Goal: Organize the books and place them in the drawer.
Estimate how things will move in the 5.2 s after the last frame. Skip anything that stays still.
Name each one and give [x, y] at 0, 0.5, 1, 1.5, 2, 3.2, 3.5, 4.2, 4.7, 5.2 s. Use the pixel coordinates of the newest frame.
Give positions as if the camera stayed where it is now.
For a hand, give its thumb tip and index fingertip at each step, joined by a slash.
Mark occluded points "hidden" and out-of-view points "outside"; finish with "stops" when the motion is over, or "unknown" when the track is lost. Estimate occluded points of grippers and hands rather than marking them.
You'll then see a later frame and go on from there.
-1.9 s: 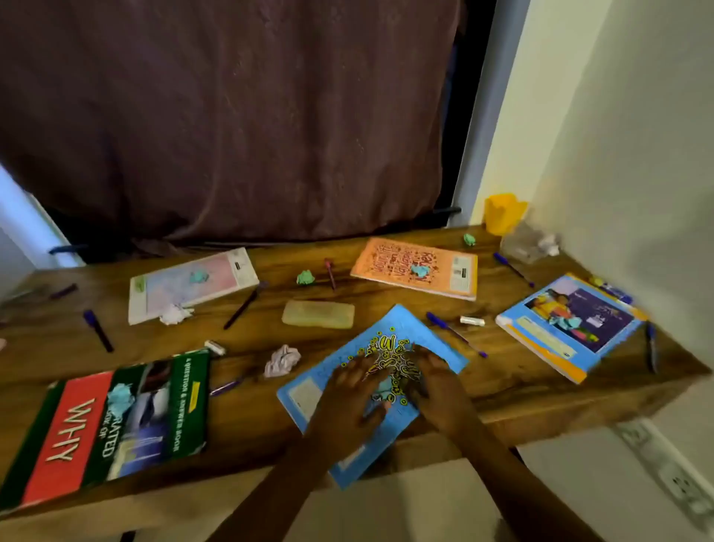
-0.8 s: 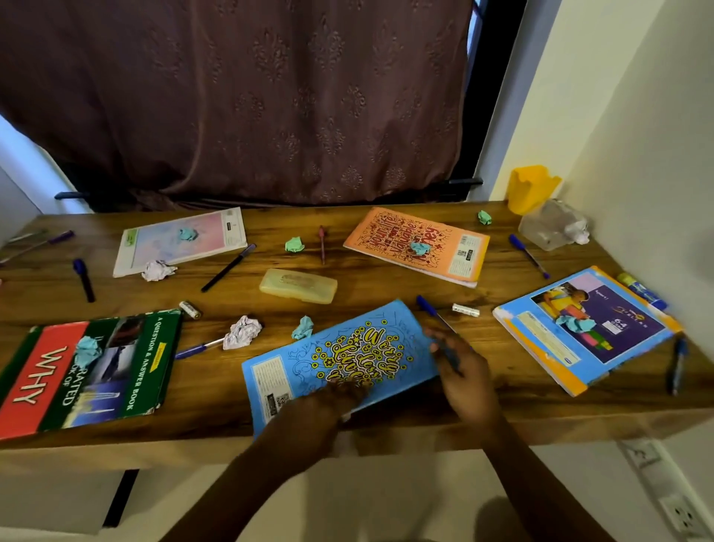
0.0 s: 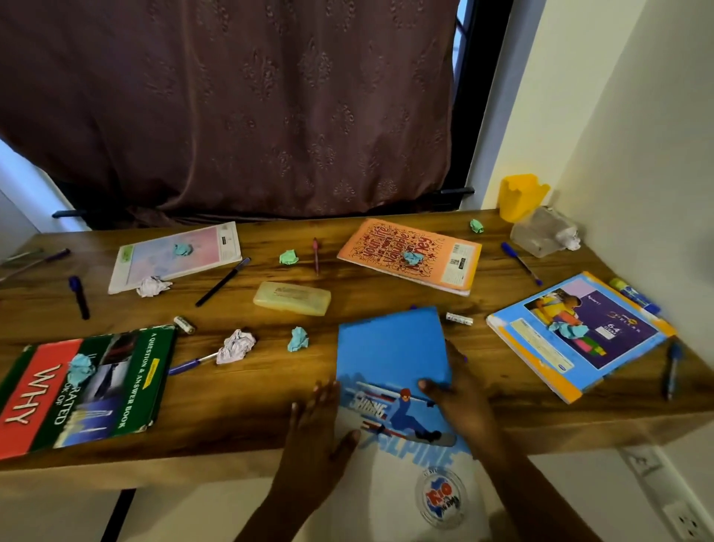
blue ski-cover notebook: [402, 419] [385, 387] [388, 363] [388, 363] [388, 363] [388, 363] [388, 363] [388, 363] [388, 363] hidden
orange notebook with car cover: [411, 256] [411, 256] [409, 252] [407, 254] [429, 213] [384, 363] [381, 356] stops
orange-edged notebook with rock landscape cover: [580, 334] [580, 334] [580, 334] [580, 334] [580, 334] [580, 334] [580, 334] [535, 338] [544, 321] [562, 258]
crumpled teal paper: [412, 258] [413, 256] [455, 268] [495, 279] stops
crumpled teal paper: [570, 330] [570, 330] [570, 330] [570, 330] [570, 330] [570, 330] [570, 330] [608, 314] [590, 291] [590, 291]
left hand: [364, 419]/[337, 374] [377, 363]/[366, 331] [391, 285]/[381, 263] [390, 278]/[380, 256] [378, 231]/[375, 223] [358, 365]/[333, 330] [465, 381]/[465, 342] [566, 401]/[501, 384] [562, 357]/[567, 328] [525, 261]/[530, 244]
right hand: [415, 378]/[426, 342] [417, 282]/[417, 261] [466, 284]/[469, 272] [448, 263]/[456, 242] [457, 199]/[458, 189] [416, 358]/[427, 329] [506, 365]/[516, 344] [623, 317]/[616, 301] [656, 309]/[647, 300] [574, 284]/[566, 272]

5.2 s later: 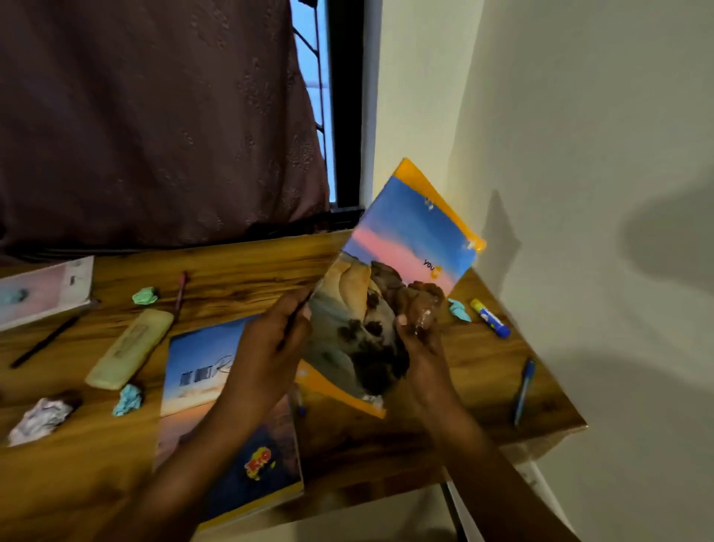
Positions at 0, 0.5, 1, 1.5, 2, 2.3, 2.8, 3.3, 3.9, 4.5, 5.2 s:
orange-edged notebook with rock landscape cover: [385, 291] [221, 417] [224, 404] [229, 387] stops
wooden desk drawer: [379, 486] [379, 486] [379, 486] [379, 486] [379, 486] [343, 509] [346, 522] outside outside outside outside
left hand: [310, 308]/[325, 285] [170, 460]/[152, 419] [183, 439]/[166, 398] outside [250, 525]/[301, 502] outside outside/[275, 526] outside outside outside outside
right hand: [395, 319]/[402, 302] [248, 405]/[264, 358] [253, 406]/[270, 366] [383, 519]/[370, 528] [439, 471]/[404, 484] [456, 512]/[413, 518] outside/[369, 499] outside outside outside outside

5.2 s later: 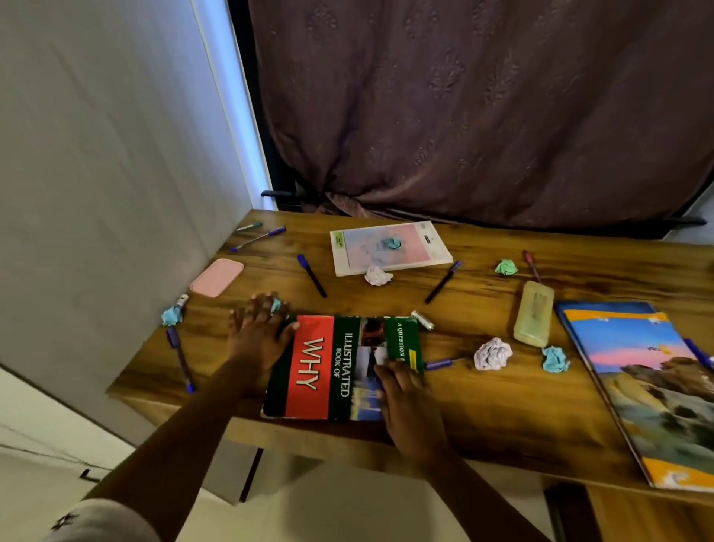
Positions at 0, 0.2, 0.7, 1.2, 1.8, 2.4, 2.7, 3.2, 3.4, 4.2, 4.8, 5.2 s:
pastel Win Learn notebook: [389, 247] [389, 247] [388, 246] [386, 246] [386, 222] [322, 307] [324, 357] [341, 375] [342, 389] [343, 355] [337, 346] [337, 346]
green and red WHY book: [344, 368] [343, 371] [349, 388] [349, 388] [349, 388] [349, 388] [349, 388] [355, 409] [364, 427] [392, 368] [396, 354] [396, 354]
crumpled teal paper: [274, 305] [251, 305] stops
crumpled teal paper: [390, 242] [390, 242] [387, 244] [423, 276] stops
left hand: [295, 323]/[285, 299] [330, 311]/[324, 286] [354, 262]/[355, 245] [354, 259]/[353, 242] [359, 244]/[350, 240] [284, 279]/[314, 266] [329, 307]/[341, 297] [345, 338]/[347, 320] [334, 343]/[328, 326] [318, 348]/[301, 323] [679, 442]/[624, 394] [643, 410]/[607, 384]
right hand: [375, 409]/[378, 376] [382, 370]/[376, 357] [389, 246]/[384, 232] [435, 234]/[433, 229] [412, 190]/[419, 185] [286, 394]/[303, 363] [348, 402]/[350, 404] [349, 417]/[369, 404] [356, 406]/[375, 389] [370, 347]/[382, 327] outside outside

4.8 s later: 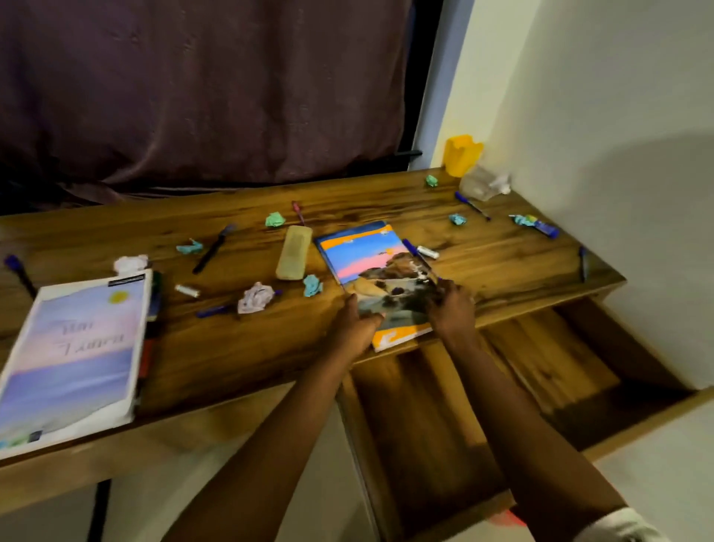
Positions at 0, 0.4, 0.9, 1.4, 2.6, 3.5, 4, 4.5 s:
orange-edged notebook with rock landscape cover: [382, 282] [363, 286] [415, 402] [467, 429] [516, 359] [518, 337] stops
pastel Win Learn notebook: [76, 358] [76, 358] [76, 358] [76, 358] [76, 358] [76, 358] [94, 352] [112, 426]
green and red WHY book: [150, 335] [150, 335] [150, 335] [150, 335] [150, 335] [150, 335] [155, 309] [179, 373]
left hand: [385, 311]/[359, 292] [371, 298]/[351, 289] [462, 422]/[440, 401] [520, 453]/[506, 439] [437, 440]/[384, 406] [327, 391]/[284, 373] [71, 382]/[33, 386] [85, 440]/[57, 449]
right hand: [425, 299]/[438, 291] [429, 294]/[433, 297] [518, 410]/[504, 390] [587, 427]/[570, 414] [509, 392]/[497, 353] [356, 380]/[343, 367] [108, 396]/[122, 361] [155, 423]/[180, 396]

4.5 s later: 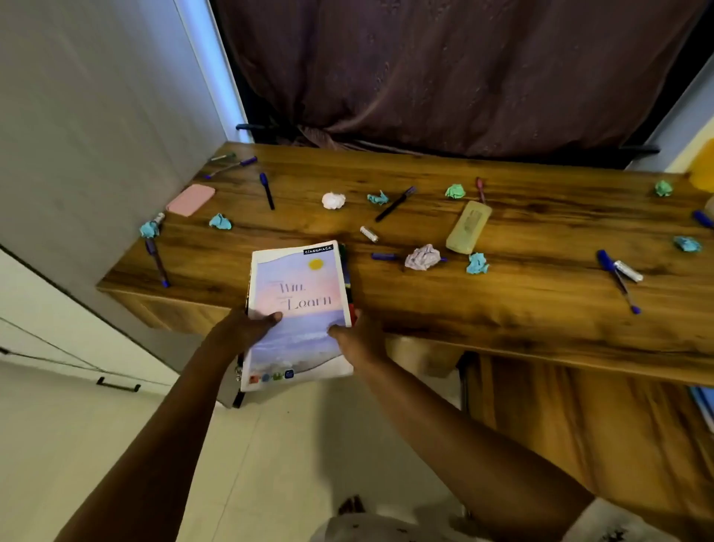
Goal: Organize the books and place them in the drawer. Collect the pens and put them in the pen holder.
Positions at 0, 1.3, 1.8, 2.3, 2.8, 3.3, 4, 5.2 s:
pastel Win Learn notebook: [297, 314] [692, 469] [658, 450] outside outside hidden hidden hidden
green and red WHY book: [348, 296] outside outside outside hidden hidden hidden hidden
wooden desk drawer: [591, 447] [591, 447] [591, 447] [542, 438] [581, 406] [608, 386] outside hidden
teal-blue grey pen: outside outside outside outside outside outside outside [676, 262]
left hand: [285, 315]/[265, 314] [627, 448]/[586, 420] [620, 436]/[602, 411] outside/[689, 535] [671, 457]/[639, 398] [624, 378]/[606, 319] outside [713, 228]/outside
right hand: [327, 325]/[344, 313] outside outside outside [709, 469]/outside [679, 389]/[681, 337] outside outside

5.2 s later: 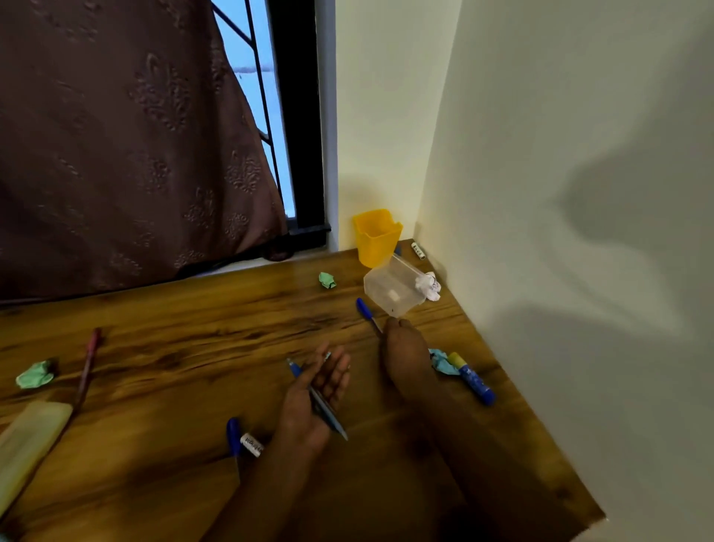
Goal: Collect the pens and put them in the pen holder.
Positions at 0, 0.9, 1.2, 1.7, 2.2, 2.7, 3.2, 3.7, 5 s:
teal-blue grey pen: [318, 400] [162, 490] outside outside outside outside hidden hidden hidden
clear pen with blue cap: [373, 320] [131, 476] outside outside outside outside hidden hidden hidden
clear pen with blue cap: [235, 441] [248, 472] [257, 444] [191, 467] [29, 524] outside hidden hidden hidden
red pen: [88, 367] [88, 367] [88, 367] [88, 367] [88, 367] [93, 357] outside outside hidden
left hand: [326, 359]/[334, 347] [100, 454]/[119, 439] outside/[45, 504] outside outside outside outside outside outside
right hand: [388, 335]/[388, 325] [216, 465]/[223, 454] [216, 513]/[227, 462] outside outside [69, 364]/[95, 353] outside outside outside

